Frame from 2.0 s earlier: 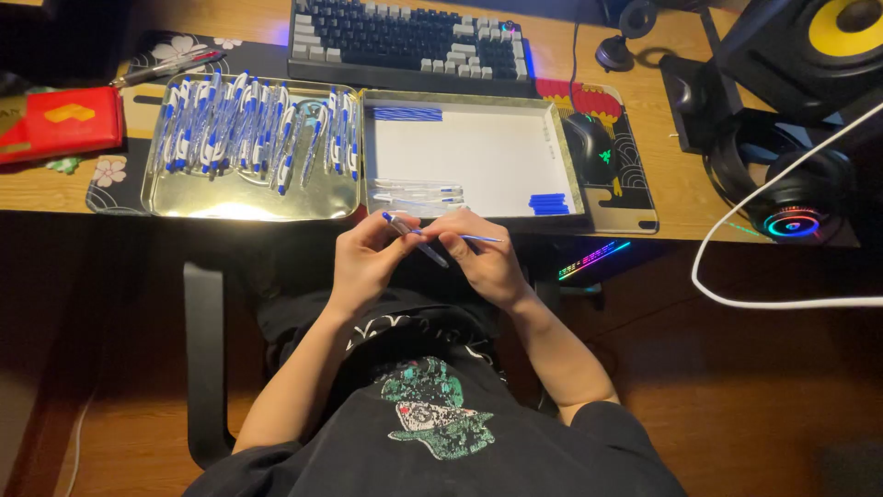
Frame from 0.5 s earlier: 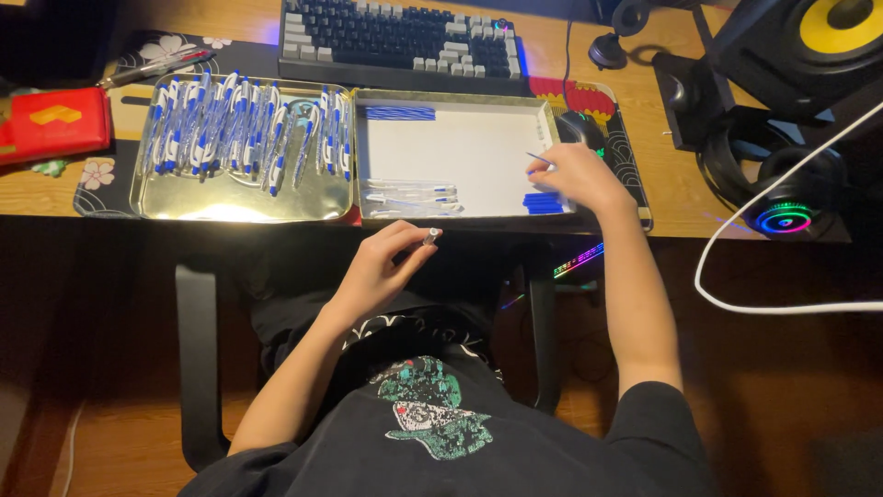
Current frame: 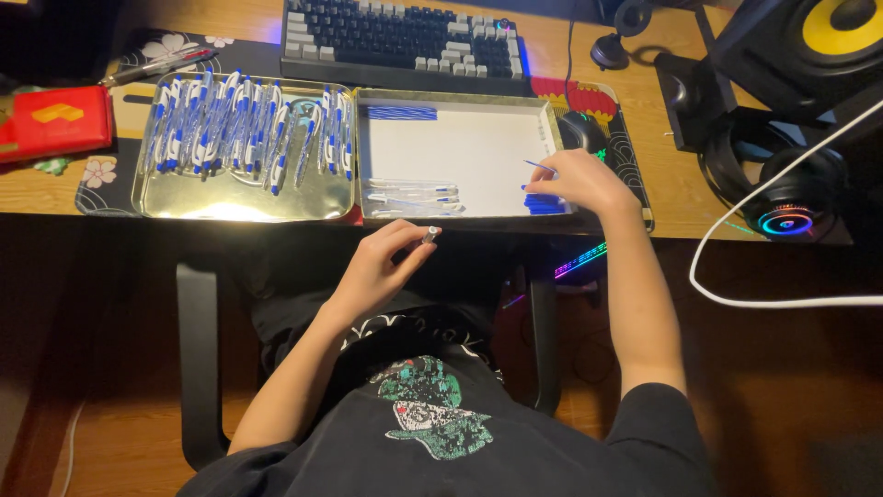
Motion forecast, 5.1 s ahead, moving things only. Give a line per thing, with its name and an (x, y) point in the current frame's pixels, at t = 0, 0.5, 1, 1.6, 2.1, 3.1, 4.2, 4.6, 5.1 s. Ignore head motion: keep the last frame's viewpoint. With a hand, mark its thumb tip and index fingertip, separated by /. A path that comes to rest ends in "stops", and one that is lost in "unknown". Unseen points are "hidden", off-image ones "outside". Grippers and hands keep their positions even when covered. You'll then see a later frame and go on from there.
thin blue pen refill: (542, 167) (544, 171) (544, 171) (470, 246) hidden hidden (533, 100) stops
clear click pen with white clip: (429, 235) (429, 235) (424, 232) (417, 230) (427, 200) (425, 152) (416, 179) stops
thin blue pen refill: hidden hidden hidden hidden hidden (464, 228) (429, 183) stops
blue pen plunger: (527, 186) (533, 194) (536, 195) (543, 196) stops
left hand: (431, 249)/(437, 237) (430, 248)/(437, 238) (428, 245)/(430, 234) (398, 218)/(394, 192) (380, 207)/(391, 200) (444, 256)/(453, 251) (421, 229)/(428, 237) stops
right hand: (527, 190)/(530, 187) (533, 198)/(536, 195) (535, 206)/(537, 197) (447, 261)/(434, 244) (467, 208)/(456, 193) (430, 157)/(427, 147) (484, 112)/(476, 109) (535, 128)/(545, 120) (526, 126)/(529, 125)

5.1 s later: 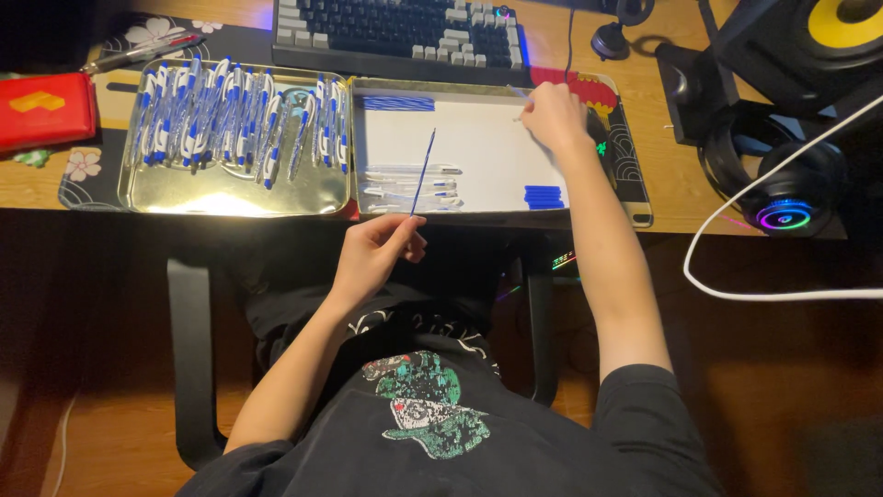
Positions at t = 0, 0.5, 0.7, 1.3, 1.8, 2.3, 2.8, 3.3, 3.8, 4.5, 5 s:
thin blue pen refill: (530, 89) (533, 85) (533, 88) (397, 186) hidden hidden hidden (463, 115) (478, 126) (459, 141) (462, 169)
clear click pen with white clip: (299, 139) (299, 139) (299, 139) (299, 139) (299, 139) (299, 139) (299, 139) (299, 139) (307, 124) (418, 155) (417, 183)
thin blue pen refill: (424, 171) (420, 170) (415, 167) (411, 205) (396, 126) (386, 114) (388, 110) (399, 108) stops
blue pen plunger: hidden hidden hidden hidden hidden hidden hidden hidden hidden (446, 137) (435, 162)
left hand: (415, 222)/(425, 227) (412, 221)/(424, 224) (410, 219)/(422, 223) (409, 217)/(427, 217) (414, 225)/(433, 225) (416, 224)/(434, 231) (399, 214)/(416, 214) (312, 157)/(299, 145) (302, 168)/(294, 145) (378, 188)/(395, 159) (418, 193)/(411, 172)
right hand: (524, 115)/(528, 114) (542, 100)/(539, 107) (537, 107)/(532, 110) (401, 201)/(391, 198) (411, 127)/(411, 125) (399, 108)/(405, 112) (402, 110)/(410, 112) (456, 130)/(453, 125) (468, 136)/(462, 132) (424, 144)/(415, 130) (454, 150)/(430, 145)

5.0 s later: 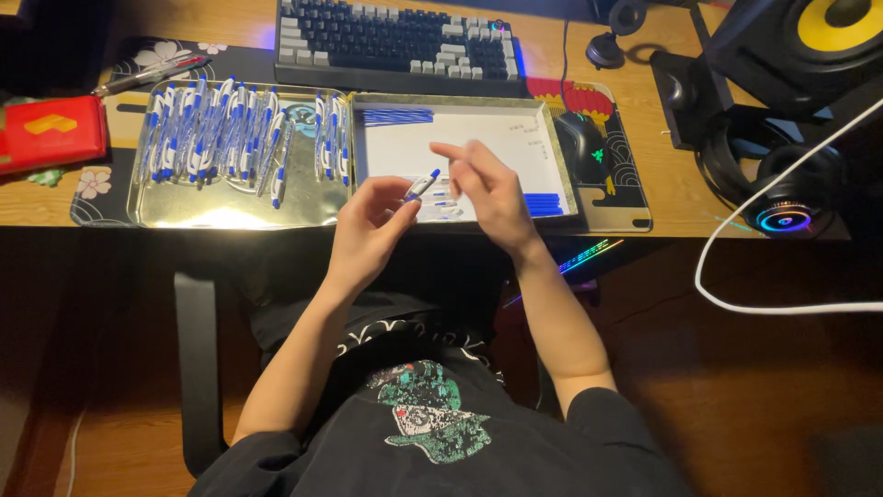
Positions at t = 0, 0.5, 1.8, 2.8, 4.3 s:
thin blue pen refill: (462, 178) (466, 206) (459, 202) (544, 149) (471, 208)
clear click pen with white clip: (417, 192) (403, 183) (431, 216) (417, 225) (411, 192)
blue pen plunger: (436, 173) (404, 158) (435, 207) hidden (542, 190)
left hand: (420, 203)/(413, 183) (397, 190)/(401, 172) (438, 227)/(427, 213) (419, 235)/(422, 221) (428, 234)/(436, 228)
right hand: (454, 160)/(431, 155) (451, 200)/(436, 197) (427, 214)/(419, 197) (528, 167)/(527, 160) (413, 216)/(413, 200)

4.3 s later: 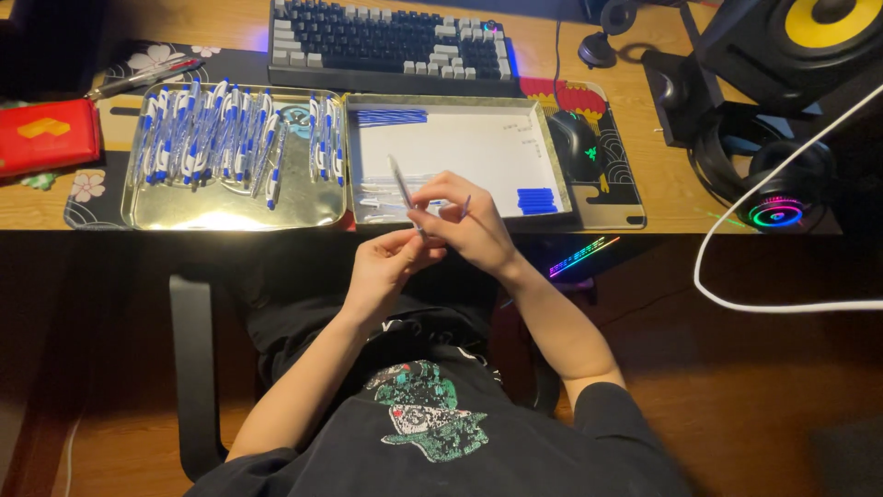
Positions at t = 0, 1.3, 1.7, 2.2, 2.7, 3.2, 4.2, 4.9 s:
thin blue pen refill: (465, 208) (539, 126) (516, 142) (487, 162) (518, 93) (524, 93) (601, 93) (407, 37)
clear click pen with white clip: (406, 193) (488, 97) (407, 183) stops
thin blue pen refill: hidden (389, 184) (313, 156) (407, 182) (419, 167) (400, 130) (395, 126) (395, 126)
left hand: (423, 235)/(431, 229) (397, 224)/(401, 224) (337, 199)/(342, 195) (392, 219)/(390, 216) (384, 190)/(381, 189) (367, 128)/(370, 131) (330, 70)/(322, 74) (328, 58)/(314, 41)
right hand: (408, 217)/(407, 201) (482, 122)/(485, 118) (422, 187)/(422, 174) (425, 159)/(416, 135) (512, 113)/(514, 120) (524, 101)/(523, 107) (602, 108)/(615, 90) (414, 36)/(402, 30)

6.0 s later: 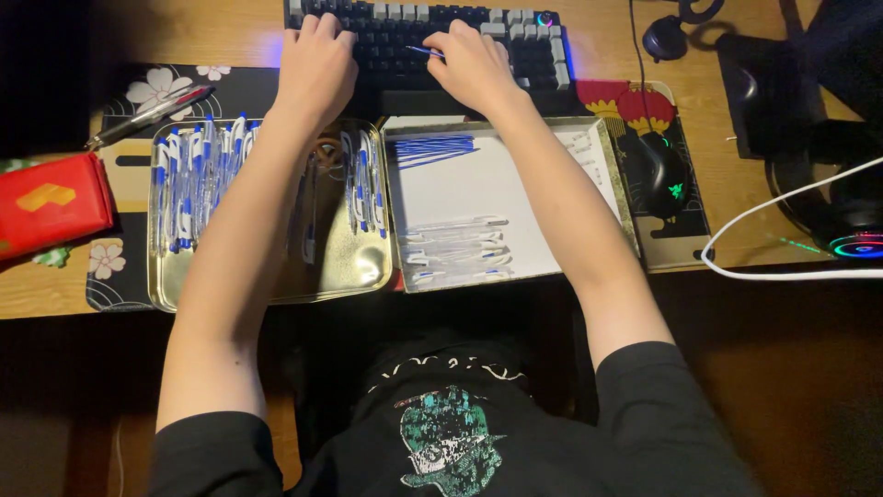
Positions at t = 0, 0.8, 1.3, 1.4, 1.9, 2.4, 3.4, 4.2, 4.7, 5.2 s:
thin blue pen refill: (426, 51) (495, 48) (493, 49) (494, 48) (493, 48) (493, 48) (491, 46) (489, 45) (445, 40) (455, 44)
right hand: (436, 54)/(428, 41) (517, 55)/(502, 26) (507, 55)/(499, 32) (505, 56)/(499, 32) (504, 55)/(499, 32) (504, 55)/(499, 35) (509, 56)/(493, 25) (508, 56)/(491, 26) (462, 49)/(444, 33) (444, 53)/(450, 41)

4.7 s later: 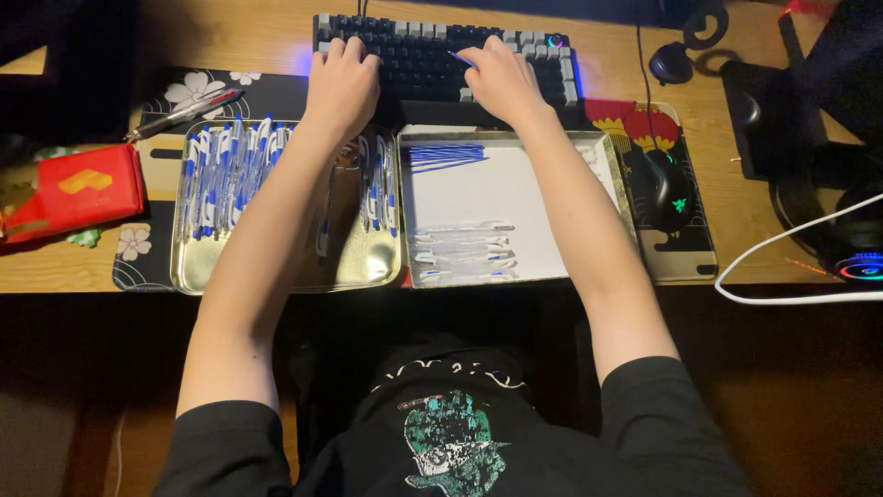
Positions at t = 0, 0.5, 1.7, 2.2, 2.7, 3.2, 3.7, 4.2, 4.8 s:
thin blue pen refill: (462, 58) (471, 62) (634, 98) (606, 85) (594, 121) (542, 211) (517, 213) (547, 310) (564, 296)
clear click pen with white clip: (324, 221) (324, 221) (324, 221) (324, 221) (315, 225) (471, 219) (470, 266) (482, 265) (481, 282)
left hand: (368, 76)/(366, 74) (357, 68)/(372, 51) (436, 151)/(433, 148) (379, 97)/(368, 104) (343, 188)/(327, 188) (437, 222)/(428, 210) (471, 241)/(469, 274) (464, 244)/(462, 224) (483, 268)/(476, 253)
right hand: (477, 66)/(461, 51) (460, 69)/(466, 59) (625, 98)/(633, 124) (600, 91)/(590, 97) (583, 122)/(568, 126) (505, 218)/(493, 196) (492, 252)/(485, 209) (499, 284)/(484, 266) (529, 289)/(494, 273)

